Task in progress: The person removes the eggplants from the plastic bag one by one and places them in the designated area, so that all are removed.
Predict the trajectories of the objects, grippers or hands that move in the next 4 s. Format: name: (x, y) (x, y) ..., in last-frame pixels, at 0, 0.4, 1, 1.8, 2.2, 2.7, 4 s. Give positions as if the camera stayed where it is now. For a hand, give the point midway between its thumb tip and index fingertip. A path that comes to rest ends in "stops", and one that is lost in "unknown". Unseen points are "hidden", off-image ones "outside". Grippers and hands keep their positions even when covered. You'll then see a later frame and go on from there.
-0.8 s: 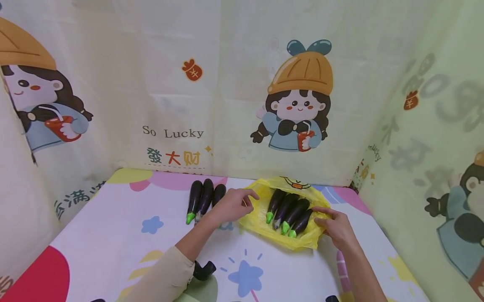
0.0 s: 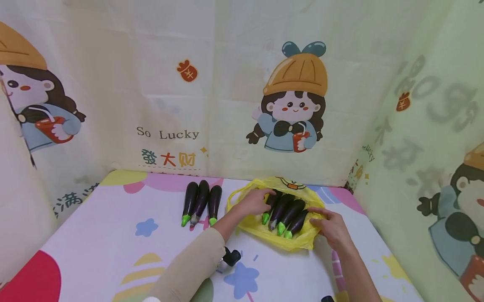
purple eggplant with green stem: (271, 205) (271, 205) (271, 205) (270, 207) (267, 208) (266, 210) (240, 211)
left hand: (273, 203) (276, 201) (276, 202) (275, 204) (272, 206) (271, 211) (245, 212)

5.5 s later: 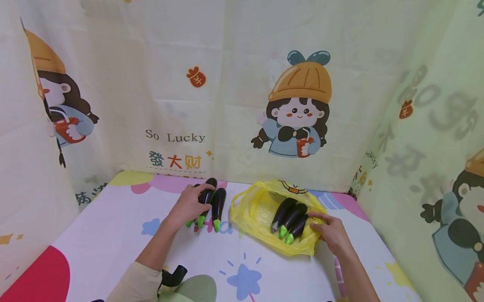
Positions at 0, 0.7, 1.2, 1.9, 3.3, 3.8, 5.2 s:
purple eggplant with green stem: (206, 199) (188, 197) (183, 200) stops
left hand: (210, 199) (191, 196) (184, 197) (183, 196) (180, 197) (180, 196) (254, 215)

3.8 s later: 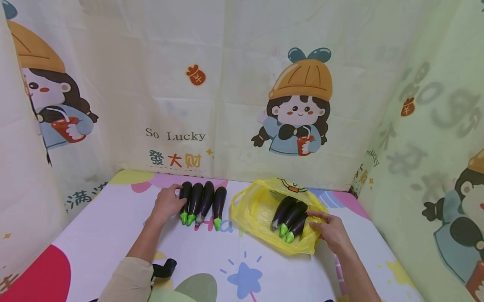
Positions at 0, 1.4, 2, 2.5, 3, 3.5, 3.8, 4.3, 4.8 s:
purple eggplant with gray stem: (283, 212) (283, 212) (283, 212) (282, 212) (282, 213) (282, 212) (279, 212) (275, 211) (272, 214)
left hand: (180, 195) (254, 213) (277, 212) (288, 210) (289, 212) (288, 213) (286, 212) (280, 213) (277, 216)

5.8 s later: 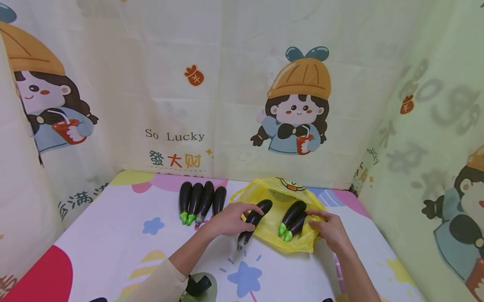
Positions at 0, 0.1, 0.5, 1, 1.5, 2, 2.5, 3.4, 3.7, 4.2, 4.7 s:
purple eggplant with gray stem: (253, 221) (250, 219) (236, 215) (227, 210) (220, 206) (211, 201) (195, 195) (175, 194) (174, 197) stops
left hand: (258, 224) (254, 223) (241, 217) (231, 211) (223, 207) (214, 202) (197, 195) (177, 193) (175, 195) stops

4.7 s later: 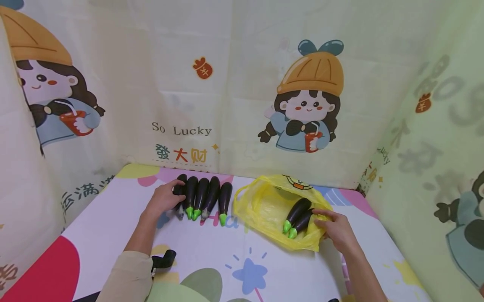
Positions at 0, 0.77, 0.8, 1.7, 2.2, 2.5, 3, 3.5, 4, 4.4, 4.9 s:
left hand: (181, 191) (181, 192) (181, 192) (180, 191) (178, 179) (205, 182) (258, 209) (285, 217) (297, 215) (302, 216) (303, 217)

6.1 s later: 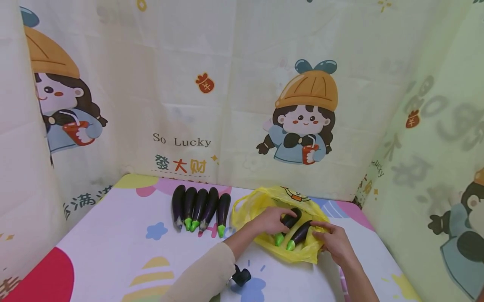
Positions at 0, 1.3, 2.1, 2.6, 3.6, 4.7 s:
purple eggplant with green stem: (288, 224) (259, 223) (233, 215) (222, 209) (198, 200) (170, 197)
left hand: (293, 227) (263, 227) (235, 217) (223, 210) (199, 198) (171, 196)

